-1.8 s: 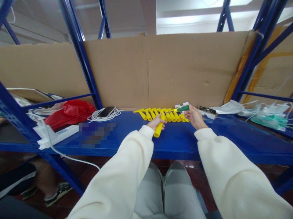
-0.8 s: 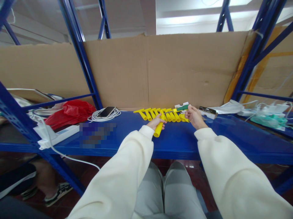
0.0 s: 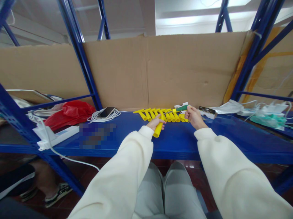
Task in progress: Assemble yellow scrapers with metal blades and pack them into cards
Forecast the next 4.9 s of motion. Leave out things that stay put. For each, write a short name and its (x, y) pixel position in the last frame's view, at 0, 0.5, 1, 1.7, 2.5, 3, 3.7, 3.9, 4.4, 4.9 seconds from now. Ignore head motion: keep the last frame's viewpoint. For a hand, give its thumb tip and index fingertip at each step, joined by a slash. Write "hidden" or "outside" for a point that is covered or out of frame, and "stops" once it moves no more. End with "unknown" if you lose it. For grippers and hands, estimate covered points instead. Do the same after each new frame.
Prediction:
left hand: (165, 123)/(161, 114) (166, 123)/(161, 113) (166, 123)/(161, 113) (165, 123)/(160, 114) (166, 123)/(161, 114) (166, 123)/(159, 114) (167, 120)/(160, 111) (166, 118)/(160, 109) (164, 118)/(157, 108) (162, 118)/(156, 108)
right hand: (184, 102)/(188, 109) (185, 102)/(188, 108) (184, 102)/(189, 109) (185, 102)/(188, 109) (185, 102)/(190, 110) (185, 103)/(190, 110) (186, 103)/(189, 109) (187, 102)/(188, 109) (183, 105)/(184, 110) (179, 109)/(181, 110)

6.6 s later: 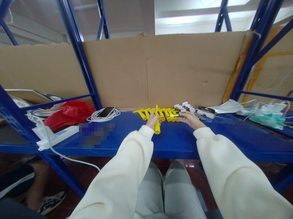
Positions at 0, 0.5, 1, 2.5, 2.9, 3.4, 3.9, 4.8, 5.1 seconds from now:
green and yellow screwdriver: (178, 115) (175, 122) stops
yellow scraper: (157, 123) (159, 126) (159, 126) (160, 125) (160, 125) (160, 125) (160, 125) (144, 113) (145, 113)
black and white packaging card: (207, 112) (207, 112) (207, 112) (179, 99) (165, 109) (164, 108) (167, 107) (170, 106) (168, 108)
left hand: (161, 115)/(153, 108) (163, 123)/(157, 113) (163, 120)/(158, 112) (157, 115)/(157, 110) (158, 112)/(161, 112) (157, 111)/(157, 111) (161, 116)/(158, 116) (145, 112)/(142, 111) (145, 112)/(143, 110)
right hand: (177, 114)/(179, 112) (173, 122)/(177, 119) (176, 120)/(178, 120) (184, 103)/(184, 97) (170, 113)/(171, 104) (167, 111)/(171, 113) (170, 109)/(173, 111) (176, 104)/(179, 110) (174, 106)/(176, 111)

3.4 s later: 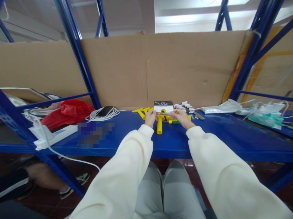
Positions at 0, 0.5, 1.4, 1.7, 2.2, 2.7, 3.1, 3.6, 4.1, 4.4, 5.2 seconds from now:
yellow scraper: (160, 125) (159, 125) (143, 113) (144, 112) (150, 112) (152, 112) (165, 115) (169, 123) (173, 125) (174, 125) (176, 127)
black and white packaging card: (163, 108) (166, 106) (170, 105) (167, 108) (163, 109) (163, 109) (162, 109) (162, 110) (163, 111) (163, 112) (166, 113)
left hand: (156, 110)/(157, 110) (160, 116)/(157, 116) (145, 111)/(141, 110) (145, 111)/(142, 109) (151, 110)/(151, 110) (154, 108)/(153, 111) (155, 109)/(154, 111) (157, 109)/(157, 110) (160, 108)/(158, 111) (160, 110)/(158, 112) (163, 113)/(161, 109)
right hand: (167, 111)/(171, 113) (169, 109)/(173, 111) (176, 104)/(178, 109) (173, 105)/(175, 110) (168, 109)/(172, 112) (168, 109)/(171, 112) (168, 110)/(170, 113) (168, 110)/(170, 113) (168, 110)/(171, 113) (167, 110)/(171, 112) (170, 113)/(171, 110)

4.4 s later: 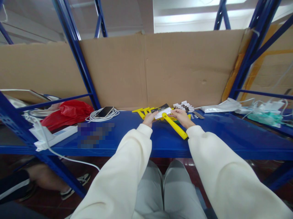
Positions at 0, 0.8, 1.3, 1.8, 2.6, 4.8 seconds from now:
yellow scraper: (174, 125) (176, 126) (176, 126) (170, 127) (168, 126) (250, 126)
black and white packaging card: (163, 111) (166, 113) (169, 110) (166, 112) (162, 111) (225, 112)
left hand: (159, 110)/(158, 112) (163, 113)/(160, 109) (165, 114)/(163, 109) (164, 114)/(164, 112) (159, 111)/(159, 110) (159, 117)/(162, 116)
right hand: (167, 110)/(171, 112) (170, 113)/(170, 110) (172, 111)/(176, 109) (169, 113)/(172, 110) (169, 111)/(171, 109) (228, 118)/(221, 118)

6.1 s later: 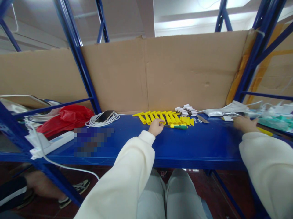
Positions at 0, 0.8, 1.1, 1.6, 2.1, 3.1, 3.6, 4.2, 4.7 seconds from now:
yellow scraper: (263, 130) (251, 127) stops
yellow scraper: (142, 119) (142, 119) (141, 119) (141, 119) (142, 119) (141, 109) (155, 113) (159, 119) (162, 121)
left hand: (161, 124)/(165, 123) (150, 123)/(147, 120) (148, 123)/(145, 120) unknown
right hand: (235, 119)/(226, 119) (186, 120)/(181, 120) (190, 120)/(185, 118) (190, 120)/(185, 118) (190, 120)/(185, 118) (190, 120)/(185, 119) (186, 121)/(184, 122) (194, 118)/(192, 118) (206, 120)/(208, 120)

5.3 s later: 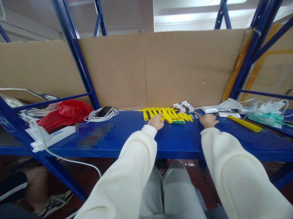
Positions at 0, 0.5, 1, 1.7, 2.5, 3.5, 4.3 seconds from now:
metal blade: hidden hidden (200, 115) (198, 109) (167, 113) (171, 114) (171, 116)
left hand: (162, 121)/(162, 116) (162, 121)/(162, 116) (162, 121)/(162, 116) (162, 121)/(162, 116) (162, 121)/(162, 112) (164, 120)/(165, 112) (164, 120)/(169, 116)
right hand: (201, 117)/(203, 116) (200, 117)/(203, 117) (200, 116)/(200, 116) (196, 108)/(196, 108) (171, 118)/(171, 114) (168, 116)/(174, 118) (193, 115)/(192, 115)

